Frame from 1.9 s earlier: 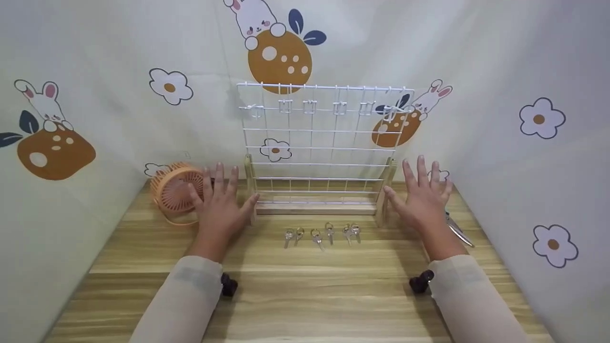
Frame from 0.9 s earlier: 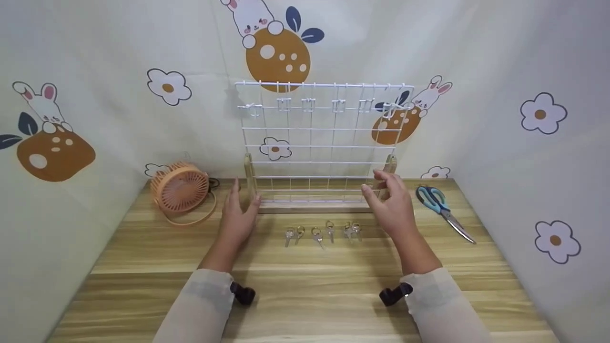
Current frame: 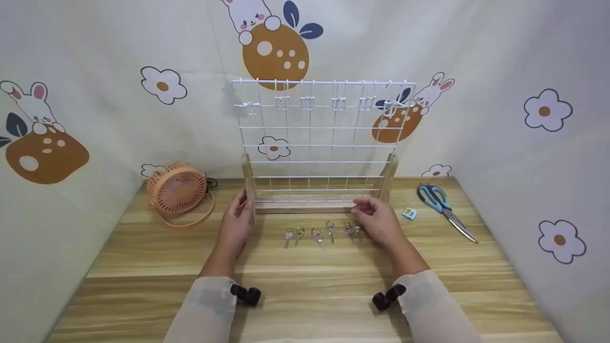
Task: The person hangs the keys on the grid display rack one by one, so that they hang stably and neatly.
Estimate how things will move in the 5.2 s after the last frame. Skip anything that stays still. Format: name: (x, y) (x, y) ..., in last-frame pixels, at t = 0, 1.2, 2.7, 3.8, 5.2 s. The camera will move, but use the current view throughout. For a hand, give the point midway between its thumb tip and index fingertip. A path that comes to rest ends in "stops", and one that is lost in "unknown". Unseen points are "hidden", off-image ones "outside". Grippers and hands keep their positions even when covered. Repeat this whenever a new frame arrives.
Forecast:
dark metal key with ring: (358, 232) (360, 232) (255, 131) (252, 117) (252, 117)
right hand: (349, 210) (355, 222) (250, 114) (298, 156) (346, 222)

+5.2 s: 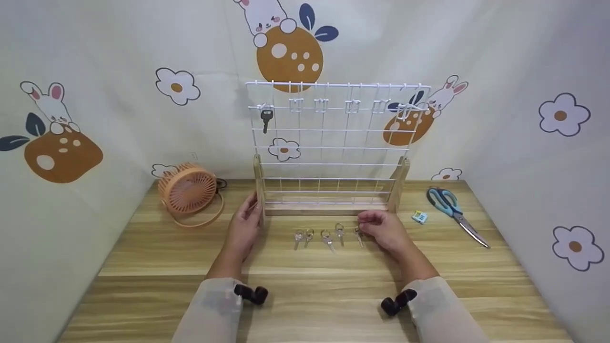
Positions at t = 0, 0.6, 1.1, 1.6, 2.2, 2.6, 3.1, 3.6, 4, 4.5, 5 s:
metal key with ring: (358, 234) (356, 235) (355, 218) (340, 197) (310, 149) (294, 126) (290, 119) stops
right hand: (355, 225) (354, 229) (352, 213) (341, 187) (313, 137) (297, 113) (294, 107) (313, 139) (338, 188) (341, 208) (336, 225)

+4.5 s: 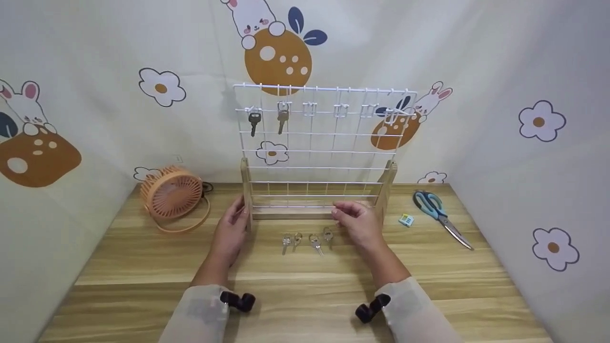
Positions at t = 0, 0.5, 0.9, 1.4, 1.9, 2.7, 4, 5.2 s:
metal key with ring: (329, 237) (329, 237) (329, 237) (329, 240) (325, 241) (323, 193) (307, 119) (307, 119)
right hand: (330, 212) (324, 229) (323, 234) (322, 236) (324, 233) (325, 185) (316, 130) (314, 225)

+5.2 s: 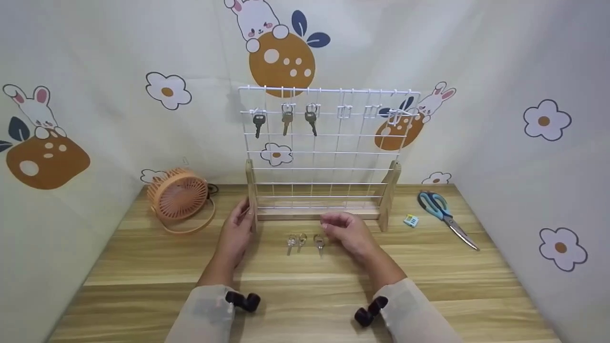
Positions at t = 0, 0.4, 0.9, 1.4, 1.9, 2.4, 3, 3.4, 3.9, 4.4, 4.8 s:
metal key with ring: (319, 245) (319, 245) (321, 246) (323, 246) (333, 211) (347, 149) (340, 126) stops
right hand: (318, 225) (315, 239) (315, 242) (317, 235) (330, 202) (349, 136) (349, 111) (346, 127) (317, 179) (301, 215) (298, 230)

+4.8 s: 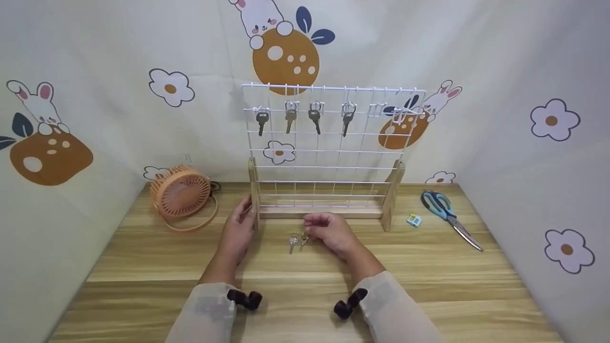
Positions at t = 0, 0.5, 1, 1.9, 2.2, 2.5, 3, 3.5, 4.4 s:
small key with brass ring: (303, 241) (303, 241) (308, 219) (373, 127) (372, 119) stops
right hand: (301, 228) (299, 237) (305, 216) (378, 121) (381, 110) (380, 111) (355, 144) (311, 191) (289, 232)

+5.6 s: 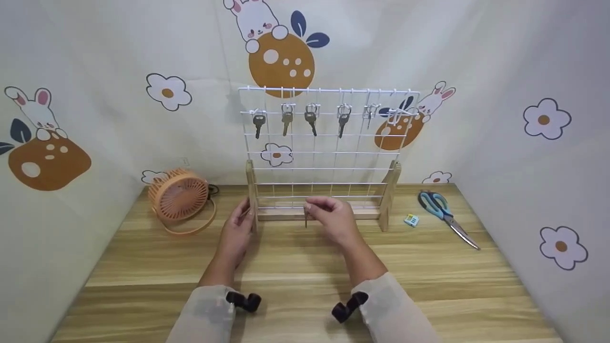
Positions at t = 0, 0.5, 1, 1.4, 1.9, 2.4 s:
silver key with ring: (306, 215) (357, 173) (410, 129) (410, 127) (396, 124) (396, 124)
right hand: (302, 208) (358, 165) (415, 115) (416, 113) (407, 131) (407, 160)

